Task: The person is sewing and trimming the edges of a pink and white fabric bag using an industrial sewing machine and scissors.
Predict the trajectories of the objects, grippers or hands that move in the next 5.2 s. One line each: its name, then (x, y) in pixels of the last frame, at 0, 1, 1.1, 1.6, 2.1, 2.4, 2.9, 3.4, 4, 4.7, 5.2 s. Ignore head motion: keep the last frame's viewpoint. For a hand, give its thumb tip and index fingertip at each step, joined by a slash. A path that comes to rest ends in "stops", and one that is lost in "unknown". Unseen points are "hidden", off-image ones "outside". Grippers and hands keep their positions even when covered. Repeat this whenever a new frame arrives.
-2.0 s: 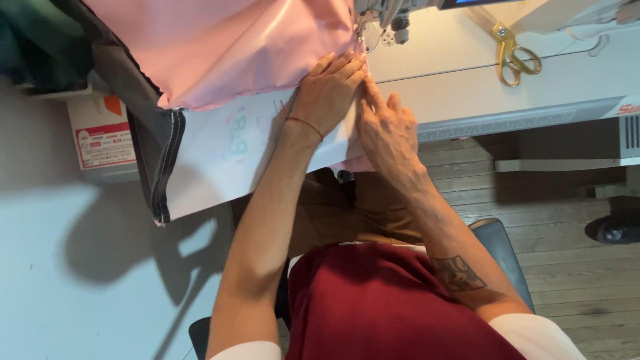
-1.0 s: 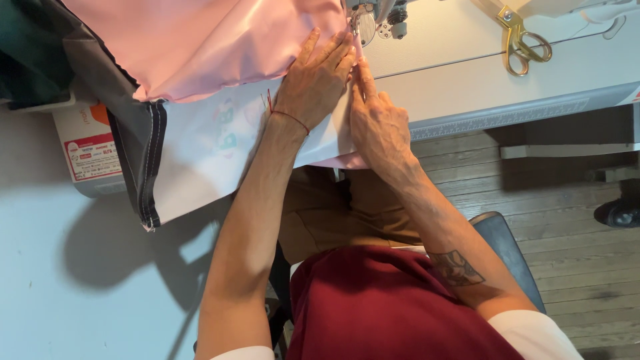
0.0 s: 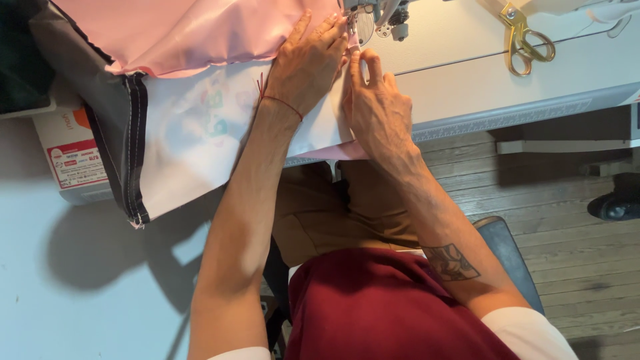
pink and white fabric bag: (205, 70) (210, 72) (208, 69) (207, 66) (208, 61) (208, 58) (208, 53) (203, 60) (199, 64) (203, 65) (201, 69)
left hand: (342, 57)/(342, 32) (347, 27)/(333, 28) (346, 30)/(329, 33) (345, 28)/(332, 24) (346, 27)/(334, 22) (344, 23)/(335, 18) (344, 20)/(336, 14) (340, 48)/(336, 28) (338, 37)/(335, 22) (339, 33)/(329, 28) (335, 29)/(325, 23)
right hand: (354, 95)/(359, 52) (353, 93)/(356, 44) (354, 87)/(359, 37) (352, 84)/(357, 41) (353, 82)/(356, 38) (352, 80)/(358, 37) (352, 84)/(357, 45) (360, 101)/(360, 70) (358, 106)/(356, 69) (358, 101)/(355, 65) (358, 97)/(353, 62)

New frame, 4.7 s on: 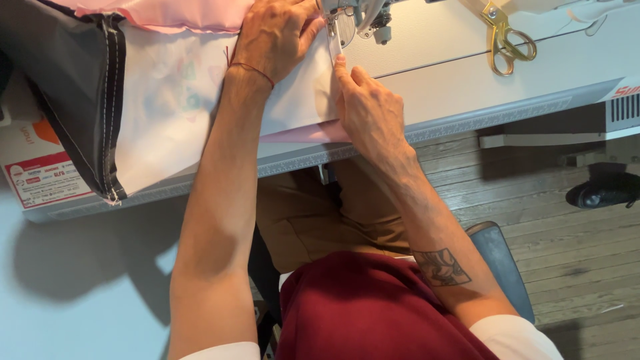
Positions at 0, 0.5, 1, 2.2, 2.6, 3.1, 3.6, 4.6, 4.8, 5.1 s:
pink and white fabric bag: (180, 55) (178, 59) (180, 72) (237, 118) (202, 179) (221, 135) (217, 143) (203, 126) (198, 124) (200, 133)
right hand: (345, 91)/(341, 54) (345, 87)/(339, 50) (340, 82)/(338, 48) (360, 167)/(365, 141) (358, 170)/(363, 129) (372, 132)/(376, 107) (365, 135)/(366, 103) (355, 139)/(353, 106) stops

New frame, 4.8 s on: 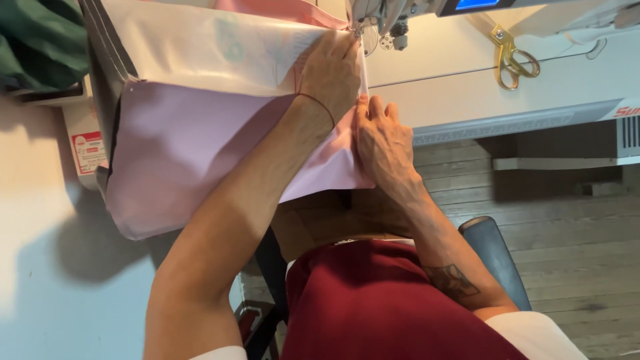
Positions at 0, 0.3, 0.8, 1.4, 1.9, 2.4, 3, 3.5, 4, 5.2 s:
pink and white fabric bag: (230, 98) (230, 106) (228, 107) (222, 95) (213, 89) (208, 81) (208, 79) (239, 78) (211, 128) (212, 127)
left hand: (356, 82)/(352, 70) (347, 93)/(349, 52) (358, 95)/(352, 44) (356, 90)/(352, 37) (356, 73)/(349, 23) (353, 53)/(341, 22) (345, 53)/(339, 33) (202, 209)/(93, 155) unknown
right hand: (365, 123)/(367, 95) (365, 123)/(369, 90) (363, 123)/(369, 89) (361, 117)/(368, 83) (359, 101)/(368, 65) (360, 85)/(369, 47) (365, 94)/(375, 61) (387, 157)/(423, 93) (396, 152)/(406, 118) (361, 124)/(364, 108)

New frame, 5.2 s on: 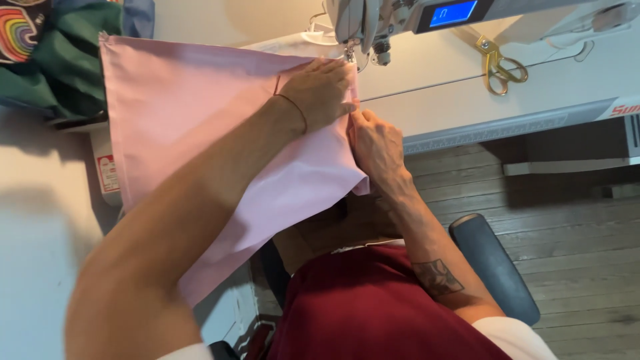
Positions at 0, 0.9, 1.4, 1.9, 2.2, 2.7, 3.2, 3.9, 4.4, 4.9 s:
pink and white fabric bag: (215, 135) (211, 134) (208, 130) (206, 122) (206, 118) (202, 113) (204, 109) (205, 117) (208, 115) (208, 112)
left hand: (351, 114)/(346, 80) (328, 122)/(341, 69) (328, 120)/(340, 68) (327, 115)/(338, 62) (324, 104)/(335, 53) (325, 92)/(332, 49) (336, 89)/(329, 53) (334, 97)/(327, 40) unknown
right hand: (350, 124)/(351, 109) (358, 129)/(356, 97) (358, 133)/(356, 97) (358, 125)/(356, 91) (355, 113)/(356, 82) (360, 99)/(355, 68) (356, 124)/(355, 93) (363, 144)/(347, 106) (362, 131)/(349, 96) (357, 132)/(348, 84)

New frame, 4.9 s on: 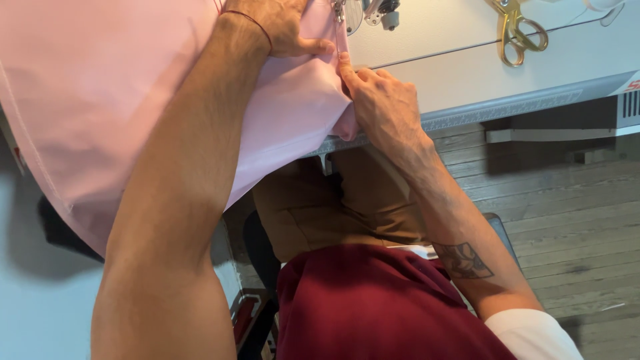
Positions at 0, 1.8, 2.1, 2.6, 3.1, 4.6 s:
pink and white fabric bag: (165, 80) (160, 74) (153, 73) (148, 71) (150, 61) (217, 114)
left hand: (328, 55)/(304, 2) (337, 63)/(316, 6) (335, 57)/(292, 21) (336, 53)/(322, 29) unknown
right hand: (353, 111)/(345, 51) (359, 90)/(352, 60) (357, 87)/(348, 49) (352, 88)/(347, 41) (357, 81)/(358, 46) (373, 145)/(365, 153)

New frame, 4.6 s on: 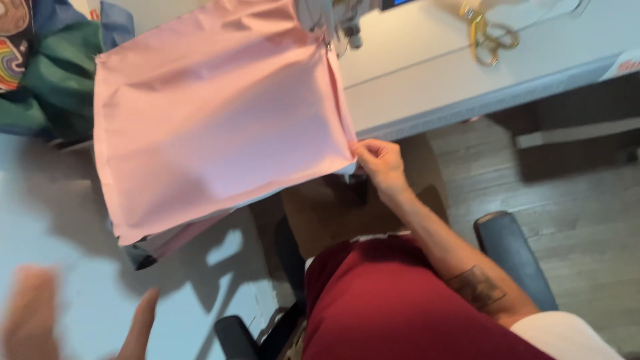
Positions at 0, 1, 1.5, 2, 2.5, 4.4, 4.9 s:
pink and white fabric bag: (222, 125) (220, 116) (219, 120) (231, 117) (226, 124) (210, 97) (205, 89)
left hand: (159, 282)/(102, 265) (334, 133)/(339, 107) (335, 127)/(336, 126) (348, 98)/(345, 77) (347, 119)/(335, 67) (337, 79)/(323, 47) unknown
right hand: (357, 140)/(352, 149) (355, 121)/(368, 116) (345, 129)/(337, 92) (364, 142)/(380, 134) (355, 147)/(372, 142) (350, 120)/(346, 99) (346, 113)/(342, 87)

